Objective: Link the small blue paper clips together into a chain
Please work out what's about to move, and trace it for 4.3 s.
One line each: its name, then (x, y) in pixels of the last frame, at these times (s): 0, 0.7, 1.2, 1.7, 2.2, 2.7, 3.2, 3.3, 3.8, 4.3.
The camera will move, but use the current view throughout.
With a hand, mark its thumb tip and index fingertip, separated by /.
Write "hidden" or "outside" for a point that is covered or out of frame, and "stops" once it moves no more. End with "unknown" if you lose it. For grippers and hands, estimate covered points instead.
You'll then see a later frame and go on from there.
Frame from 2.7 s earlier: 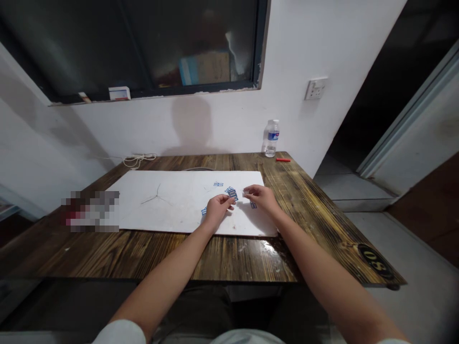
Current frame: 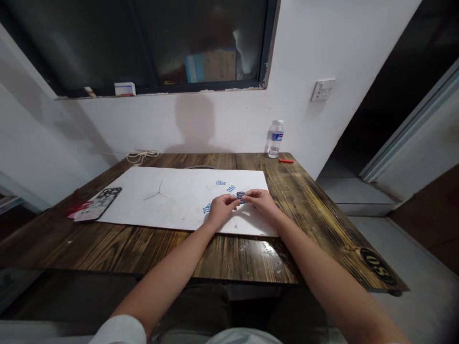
small blue clip: hidden hidden (256, 203) (254, 203) (255, 205) (253, 204) (247, 197) (246, 196) (243, 197) (242, 198)
right hand: (241, 198)/(243, 198) (243, 194)/(244, 197) (253, 204)/(254, 198) (252, 209)/(254, 201) (253, 209)/(255, 202) (251, 208)/(252, 204) (247, 200)/(245, 196) (247, 199)/(246, 192) (243, 198)/(245, 197) (241, 199)/(245, 198)

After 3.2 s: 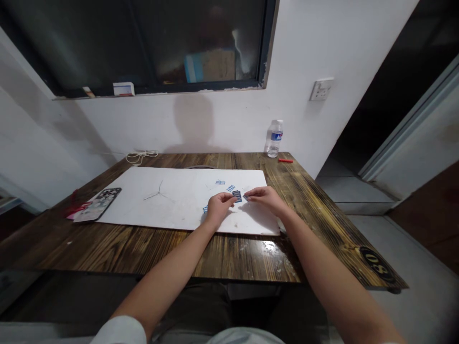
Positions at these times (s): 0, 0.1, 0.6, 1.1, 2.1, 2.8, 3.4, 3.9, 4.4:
stack of small blue clips: (237, 197) (237, 196) (238, 197) (238, 198) (239, 198) (229, 189) stops
left hand: (238, 198)/(234, 198) (238, 197)/(234, 197) (239, 197)/(234, 198) (239, 198)/(236, 199) (241, 199)/(237, 200) (230, 191)/(228, 194) stops
right hand: (246, 199)/(245, 195) (247, 198)/(246, 192) (243, 198)/(245, 197) (241, 198)/(245, 198) (241, 198)/(245, 198) (239, 211)/(236, 209) (242, 211)/(242, 213) (240, 211)/(239, 210) (241, 211)/(238, 211)

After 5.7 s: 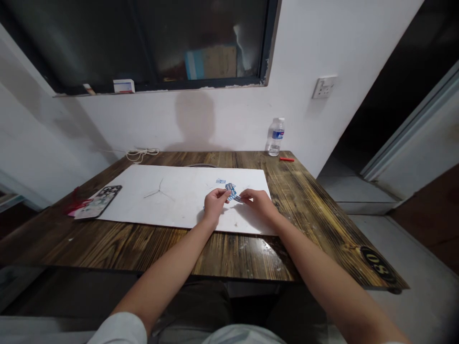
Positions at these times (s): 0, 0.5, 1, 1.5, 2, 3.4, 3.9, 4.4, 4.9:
stack of small blue clips: (229, 188) (230, 189) (233, 191) (237, 194) stops
left hand: (232, 191)/(229, 193) (232, 191)/(229, 194) (235, 193)/(231, 195) (240, 195)/(235, 198) (241, 197)/(236, 200) (236, 194)/(232, 197) stops
right hand: (242, 200)/(239, 198) (243, 193)/(245, 192) (243, 192)/(245, 190) (242, 192)/(244, 194) (240, 196)/(245, 197) (253, 199)/(251, 201) (252, 198)/(247, 197) stops

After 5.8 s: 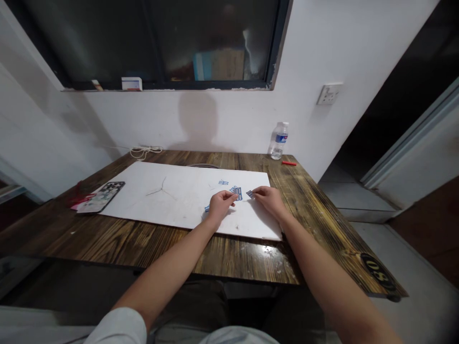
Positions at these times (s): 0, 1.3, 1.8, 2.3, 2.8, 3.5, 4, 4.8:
stack of small blue clips: (238, 193) (240, 195) (234, 190) (212, 176) (213, 177) (215, 179) (228, 186) (237, 194)
small blue clip: hidden hidden hidden hidden hidden (229, 201) (237, 193) (239, 193)
left hand: (239, 195)/(235, 198) (244, 197)/(238, 199) (236, 191)/(232, 193) (213, 177)/(210, 180) (215, 178)/(212, 181) (217, 180)/(214, 183) (230, 187)/(226, 190) (240, 195)/(235, 197)
right hand: (252, 194)/(252, 194) (242, 197)/(246, 199) (241, 199)/(238, 193) (219, 227)/(212, 214) (214, 237)/(209, 226) (231, 202)/(230, 199) (240, 193)/(241, 195) (242, 191)/(243, 197)

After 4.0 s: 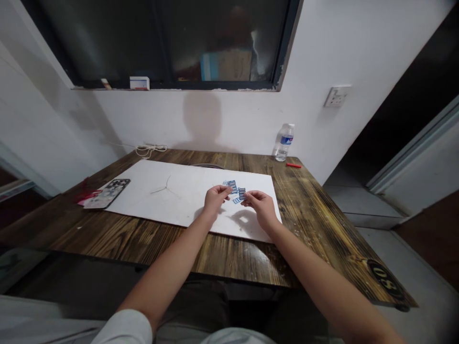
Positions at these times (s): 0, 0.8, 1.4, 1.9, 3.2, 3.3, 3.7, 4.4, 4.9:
stack of small blue clips: (232, 186) (241, 194) (240, 192) (218, 176) (219, 177) (219, 176) stops
small blue clip: (214, 214) (214, 214) (214, 214) (214, 214) (217, 222) stops
left hand: (234, 188)/(231, 191) (244, 195)/(240, 198) (241, 192)/(237, 195) (220, 178)/(217, 181) stops
right hand: (245, 193)/(245, 195) (247, 192)/(248, 197) (245, 194)/(243, 194) (225, 217)/(220, 206) unknown

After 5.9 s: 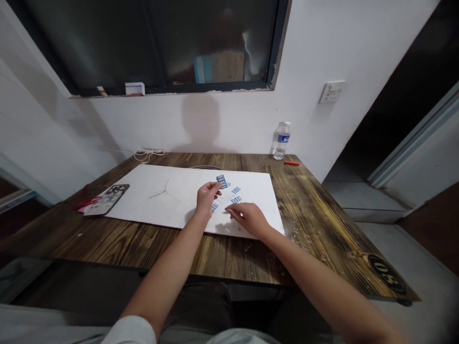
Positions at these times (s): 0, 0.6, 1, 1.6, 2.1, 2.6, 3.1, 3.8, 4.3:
stack of small blue clips: (222, 182) (223, 182) (223, 182) (224, 182) (224, 183) (228, 186) (232, 188) (234, 190) (236, 191)
small blue clip: (227, 210) (231, 198) (234, 197) (237, 193) (242, 189) (244, 189) (242, 190) stops
left hand: (223, 183)/(220, 186) (223, 184)/(221, 186) (224, 184)/(221, 187) (225, 184)/(222, 187) (225, 185)/(223, 187) (229, 187)/(226, 190) (234, 190)/(230, 193) (237, 192)/(233, 195) (237, 192)/(234, 195)
right hand: (229, 211)/(225, 212) (236, 202)/(231, 199) (238, 199)/(234, 195) (242, 195)/(241, 195) (243, 193)/(242, 195) (245, 191)/(244, 194) (244, 193)/(243, 194) stops

